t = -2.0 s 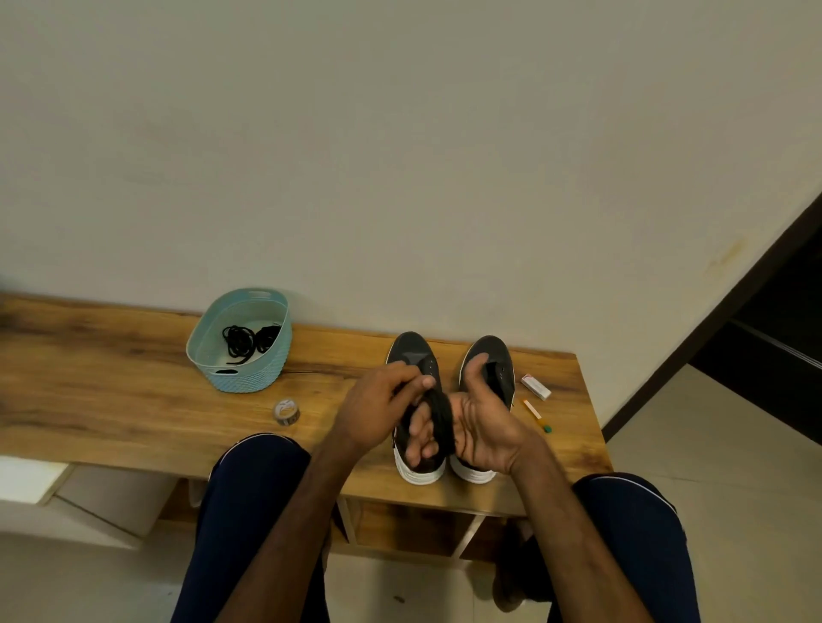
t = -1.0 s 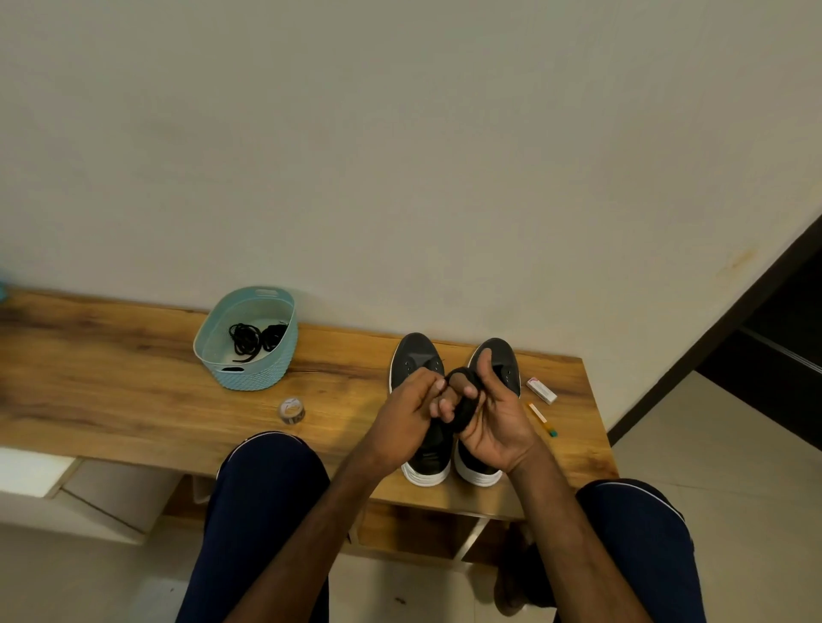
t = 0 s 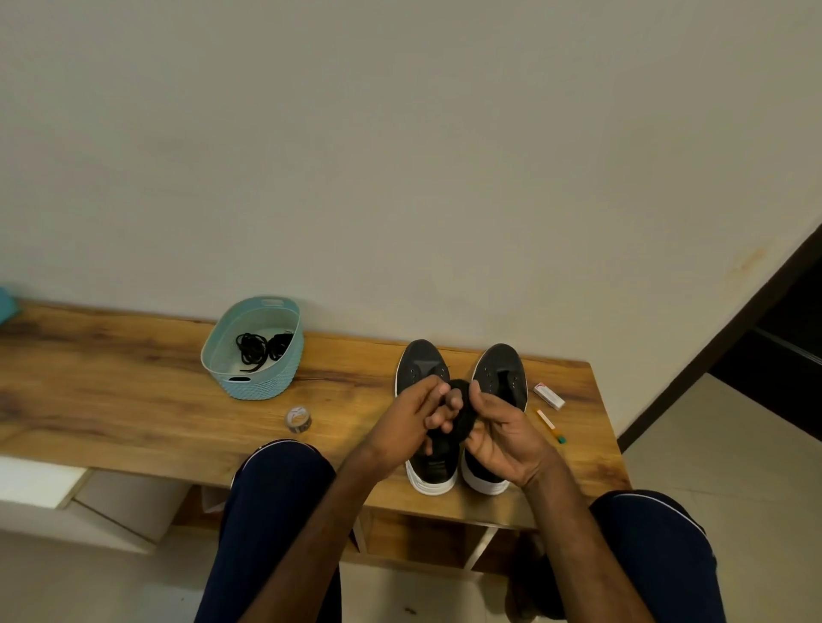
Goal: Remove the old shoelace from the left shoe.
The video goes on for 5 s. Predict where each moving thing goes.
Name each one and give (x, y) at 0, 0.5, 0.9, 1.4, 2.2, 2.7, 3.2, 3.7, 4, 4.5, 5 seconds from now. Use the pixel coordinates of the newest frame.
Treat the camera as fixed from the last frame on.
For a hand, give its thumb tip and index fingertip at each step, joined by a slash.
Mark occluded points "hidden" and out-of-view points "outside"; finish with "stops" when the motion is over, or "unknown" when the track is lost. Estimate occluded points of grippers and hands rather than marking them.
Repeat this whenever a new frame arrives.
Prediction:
old black shoelace: (461, 410) (452, 417) (451, 415) (450, 414) (452, 391) (435, 392) (451, 385) (441, 374) (434, 375) (435, 379) (412, 392)
left hand: (443, 389)/(456, 405) (441, 390)/(456, 411) (446, 388)/(452, 417) (443, 393)/(446, 421) (447, 378)/(452, 385) (427, 381)/(450, 390) (464, 390)/(476, 384) (444, 384)/(445, 368) (438, 385)/(436, 360) (449, 388)/(445, 382) (423, 396)/(414, 390)
right hand: (462, 379)/(443, 402) (449, 389)/(449, 417) (438, 390)/(456, 431) (450, 399)/(436, 423) (469, 374)/(433, 375) (446, 381)/(422, 375) (461, 375)/(439, 369) (454, 371)/(431, 373) (448, 374)/(431, 374) (450, 381)/(434, 382) (424, 388)/(415, 397)

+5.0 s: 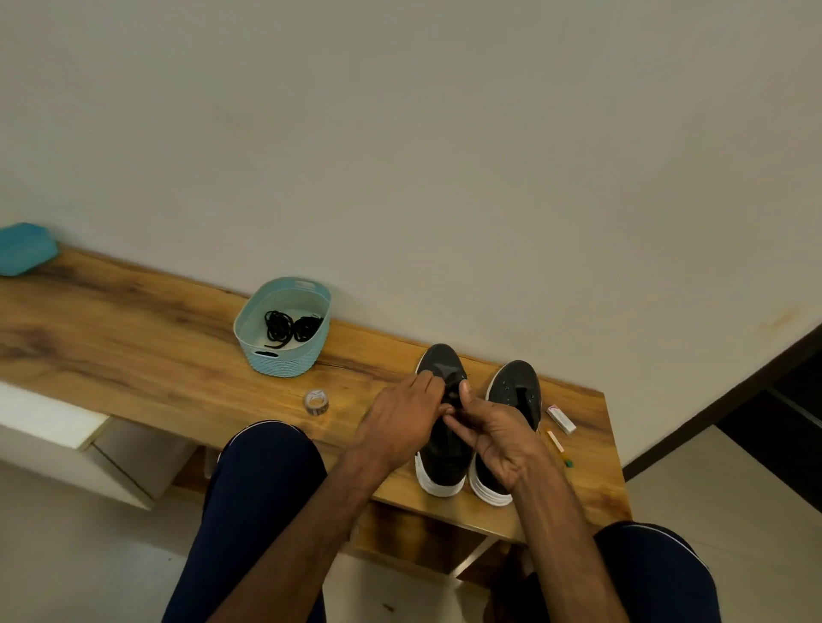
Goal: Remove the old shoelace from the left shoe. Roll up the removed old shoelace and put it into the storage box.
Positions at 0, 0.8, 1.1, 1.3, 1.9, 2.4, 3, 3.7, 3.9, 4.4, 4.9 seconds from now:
old black shoelace: (453, 392) (313, 320) (290, 311) (289, 319) (286, 348) stops
new black shoelace: (279, 326) (279, 326) (279, 326) (279, 326) (279, 326) (279, 326) (270, 331) (270, 331) (269, 331) (268, 333) (266, 338)
left hand: (452, 398)/(442, 391) (318, 345)/(306, 338) (294, 362)/(266, 322) (295, 370)/(257, 332) (300, 370)/(254, 334) (261, 356)/(228, 314) (260, 350)/(231, 309) (265, 367)/(241, 327) (268, 369)/(247, 329) (271, 380)/(253, 337) (277, 375)/(256, 338)
right hand: (455, 390)/(444, 398) (315, 323)/(313, 313) (303, 305)/(301, 300) (292, 315)/(290, 310) (286, 357)/(275, 349) (288, 330)/(280, 313) (274, 327)/(267, 320) (280, 315)/(274, 309) (285, 335)/(287, 324) (283, 337)/(284, 327) (274, 317)/(271, 316)

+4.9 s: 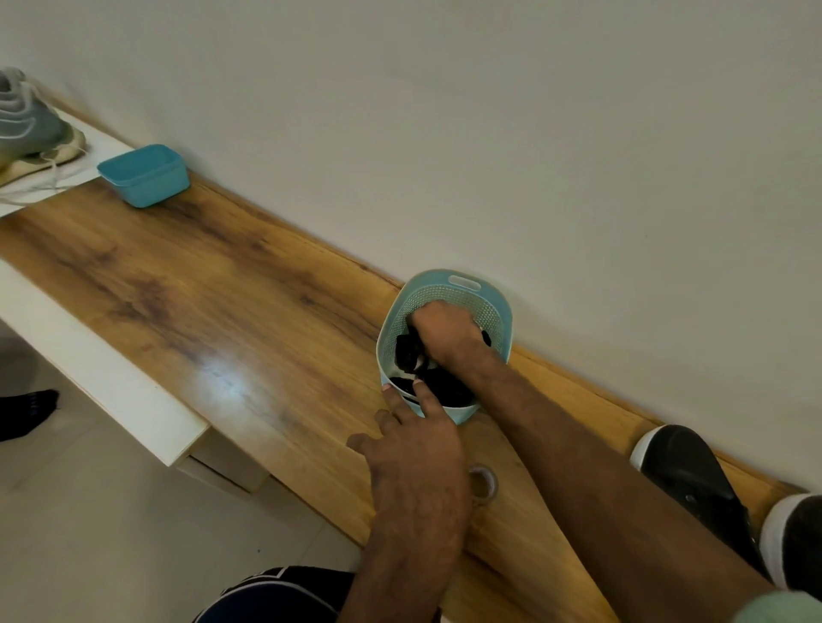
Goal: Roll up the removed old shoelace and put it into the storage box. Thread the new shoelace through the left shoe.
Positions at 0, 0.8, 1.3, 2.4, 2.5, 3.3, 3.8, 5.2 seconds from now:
new black shoelace: (410, 349) (666, 277) outside outside outside outside outside outside
left hand: (441, 453)/(414, 376) (540, 349)/(579, 369) (649, 444)/(674, 441) (611, 432)/(613, 442) (626, 458)/(599, 477) (793, 555)/(777, 551) (526, 388)/(532, 365) (731, 511)/(725, 503)
right hand: (427, 326)/(421, 320) (648, 286)/(636, 281) outside outside outside outside outside outside

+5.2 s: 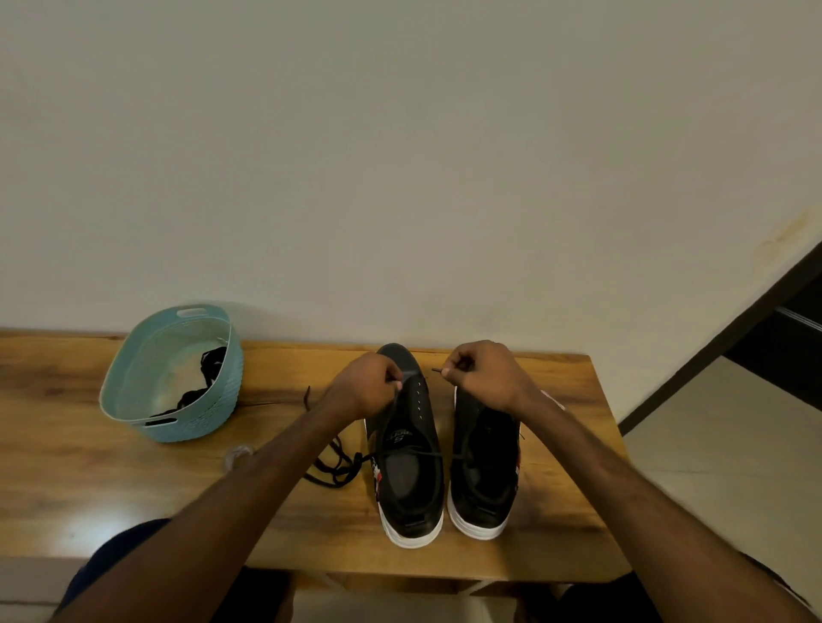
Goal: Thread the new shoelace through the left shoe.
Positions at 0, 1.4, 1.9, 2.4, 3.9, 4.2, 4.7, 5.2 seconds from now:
new black shoelace: (357, 460) (360, 465) (357, 463) (356, 466) (355, 465) (343, 466) stops
left hand: (398, 382)/(401, 379) (412, 383)/(414, 385) (387, 334)/(389, 337) (406, 373)/(387, 387) (376, 381)/(380, 392) (344, 352)/(349, 359) (220, 299)/(232, 300) (223, 293)/(232, 291)
right hand: (444, 370)/(442, 373) (437, 380)/(422, 375) (422, 355)/(411, 358) (417, 355)/(413, 361) (374, 388)/(380, 390) (381, 432)/(378, 417) (384, 436)/(390, 424) (372, 452)/(350, 424)

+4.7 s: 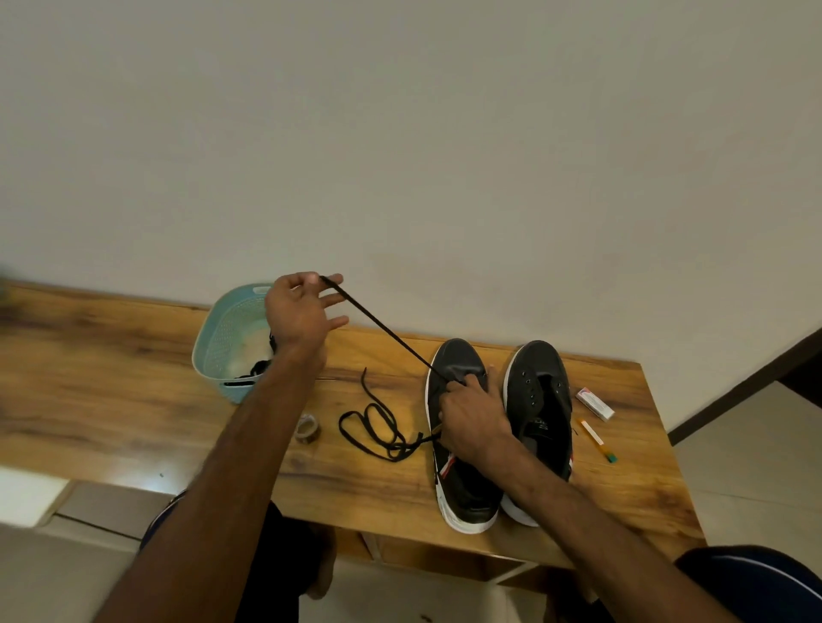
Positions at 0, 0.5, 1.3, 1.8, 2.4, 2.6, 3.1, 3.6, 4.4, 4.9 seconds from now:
new black shoelace: (397, 443) (400, 440) (471, 379) (465, 379) (548, 345) (500, 383) (471, 377) (464, 370) (438, 361) (479, 370)
black sneaker with white sole: (462, 435) (462, 435) (462, 435) (462, 435) (462, 435) (462, 435) (453, 431) (445, 431) (439, 425) (449, 437)
left hand: (306, 277)/(315, 278) (310, 271)/(317, 270) (387, 293)/(389, 295) (434, 362)/(424, 370) (447, 387)/(436, 388) (444, 366)/(438, 374) (382, 323)/(378, 323) (435, 372)/(442, 350) (348, 299)/(335, 303) (437, 312)/(458, 360)
right hand: (440, 418)/(444, 409) (428, 431)/(408, 404) (519, 323)/(515, 313) (465, 387)/(460, 372) (607, 285)/(611, 278) (520, 360)/(497, 327) (491, 375)/(478, 375) (491, 375)/(470, 366) (492, 375)/(477, 364) (481, 340)/(479, 331)

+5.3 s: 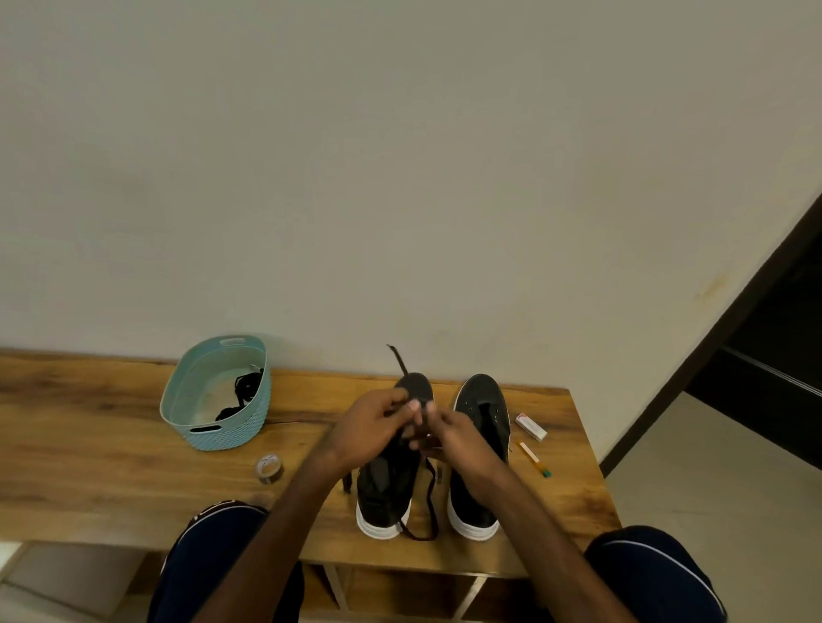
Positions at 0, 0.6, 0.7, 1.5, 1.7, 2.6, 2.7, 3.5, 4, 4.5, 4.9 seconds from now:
new black shoelace: (421, 443) (430, 456) (432, 458) (387, 399) (379, 399) (440, 366) (436, 329) (436, 182) (434, 212) (430, 196) (437, 229)
black sneaker with white sole: (392, 457) (392, 457) (392, 457) (397, 450) (401, 450) outside stops
left hand: (418, 412)/(422, 431) (438, 431)/(442, 437) (443, 447)/(448, 452) (384, 388)/(373, 385) (364, 385)/(352, 383) (336, 127)/(347, 117) outside/(339, 9) outside outside outside outside
right hand: (426, 403)/(406, 422) (439, 390)/(424, 424) (430, 397)/(417, 408) (403, 417)/(414, 394) (403, 417)/(415, 395) (446, 223)/(428, 217) (446, 122)/(423, 122) outside outside outside outside

